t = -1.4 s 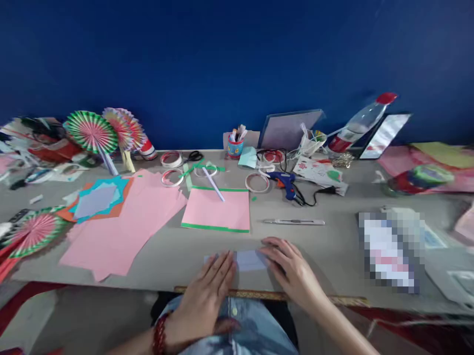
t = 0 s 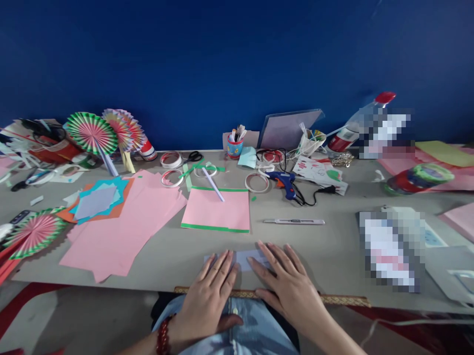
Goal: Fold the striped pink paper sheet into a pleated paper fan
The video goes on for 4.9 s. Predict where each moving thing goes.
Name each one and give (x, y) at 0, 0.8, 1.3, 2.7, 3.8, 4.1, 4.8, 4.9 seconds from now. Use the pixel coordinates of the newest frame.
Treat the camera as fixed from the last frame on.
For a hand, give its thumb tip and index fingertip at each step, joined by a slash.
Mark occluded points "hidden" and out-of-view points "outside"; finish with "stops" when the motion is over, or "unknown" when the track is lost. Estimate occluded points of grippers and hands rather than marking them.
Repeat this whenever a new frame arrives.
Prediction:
lavender paper strip: (238, 261) (238, 260) (240, 261) (233, 264) (232, 269) stops
left hand: (242, 315)/(239, 265) (244, 321)/(239, 265) (239, 315)/(237, 263) (205, 271)/(207, 271) (205, 271)/(207, 274) stops
right hand: (261, 283)/(249, 259) (264, 288)/(258, 257) (265, 286)/(257, 256) (258, 274)/(252, 258) (225, 273)/(226, 268) (223, 270)/(227, 270) (225, 268)/(230, 266) (225, 268)/(230, 267)

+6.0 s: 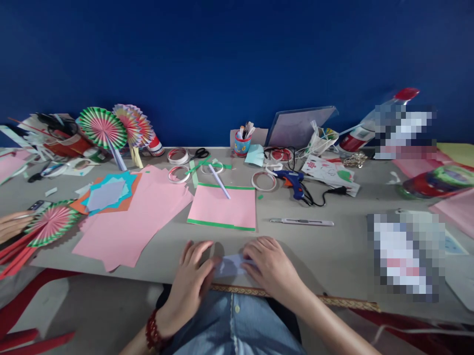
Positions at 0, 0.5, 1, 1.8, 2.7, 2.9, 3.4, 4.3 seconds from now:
lavender paper strip: (237, 265) (241, 263) (241, 263) (240, 263) (242, 261) (240, 261) (239, 240) (238, 217)
pink paper sheet with green stripes: (223, 207) (223, 207) (223, 207) (223, 207) (223, 207) (223, 207) (223, 207) (233, 189)
left hand: (206, 266)/(220, 261) (204, 267)/(223, 259) (201, 269)/(230, 261) (196, 288)/(220, 271) (238, 342)/(246, 276) (226, 336)/(233, 277) (216, 272)/(228, 245) (228, 227)/(230, 203)
right hand: (243, 261)/(246, 260) (271, 255)/(268, 260) (281, 263)/(261, 261) (279, 261)/(260, 261) (278, 261)/(261, 262) (280, 265)/(260, 262) (261, 265)/(253, 238) (265, 220)/(256, 203)

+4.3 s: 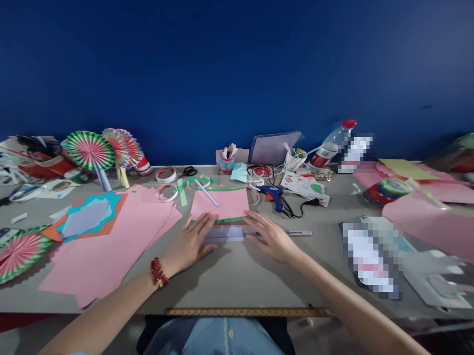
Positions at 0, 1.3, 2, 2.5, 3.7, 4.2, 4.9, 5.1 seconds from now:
lavender paper strip: (225, 233) (217, 233) (217, 234) (215, 230) stops
silver utility knife: (292, 234) (265, 232) (260, 229) (257, 232) stops
pink paper sheet with green stripes: (219, 205) (203, 201) stops
left hand: (216, 244)/(217, 219) (229, 250)/(232, 236) (248, 283)/(247, 236) (231, 273)/(234, 231) (235, 276)/(237, 231) stops
right hand: (251, 234)/(241, 217) (271, 232)/(269, 232) (266, 232)/(259, 229) (264, 233)/(257, 230) (261, 235)/(251, 233) stops

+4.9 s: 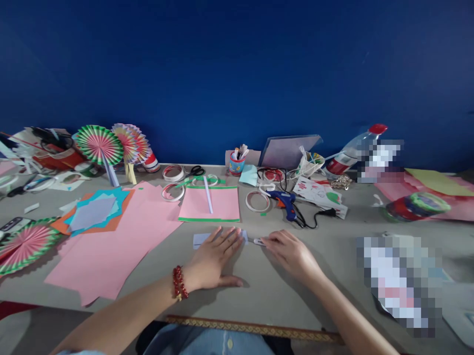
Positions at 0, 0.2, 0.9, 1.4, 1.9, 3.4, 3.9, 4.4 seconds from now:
left hand: (241, 286)/(244, 238) (241, 286)/(245, 238) (241, 287)/(245, 238) (240, 286)/(244, 238) (241, 287)/(244, 236) (239, 284)/(243, 239) (242, 286)/(244, 239) (230, 284)/(238, 238)

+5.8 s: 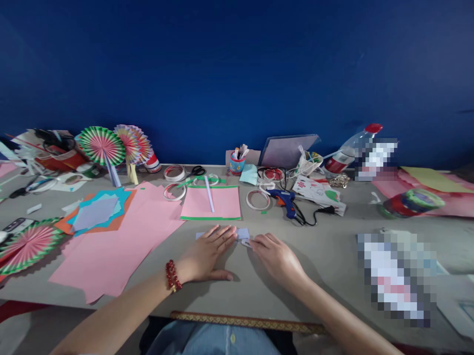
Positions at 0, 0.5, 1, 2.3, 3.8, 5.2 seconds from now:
silver utility knife: (254, 245) (251, 244) (251, 245) (246, 246) (249, 248) (240, 248)
right hand: (256, 247)/(248, 244) (255, 247)/(247, 244) (254, 248)/(246, 244) (249, 250)/(242, 246) (251, 251)/(245, 248) (243, 252)/(238, 249)

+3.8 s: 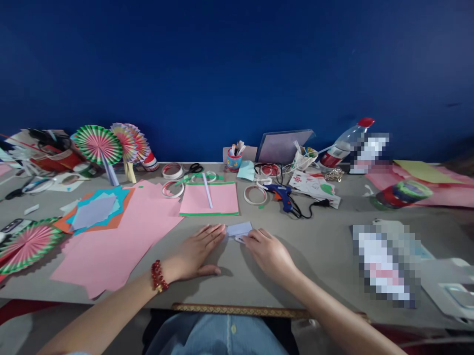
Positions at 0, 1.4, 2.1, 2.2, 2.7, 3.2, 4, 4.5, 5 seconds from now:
silver utility knife: (247, 242) (239, 242) (238, 243) (238, 244) (237, 244) (235, 243) (232, 246) stops
left hand: (221, 272)/(228, 232) (215, 277)/(222, 234) (215, 276)/(222, 234) (215, 276)/(222, 234) (208, 275)/(216, 234) unknown
right hand: (249, 244)/(244, 242) (242, 245)/(237, 243) (241, 248)/(236, 246) (241, 248)/(235, 245) (239, 247)/(234, 245) (238, 249)/(233, 246) (234, 249)/(230, 246) stops

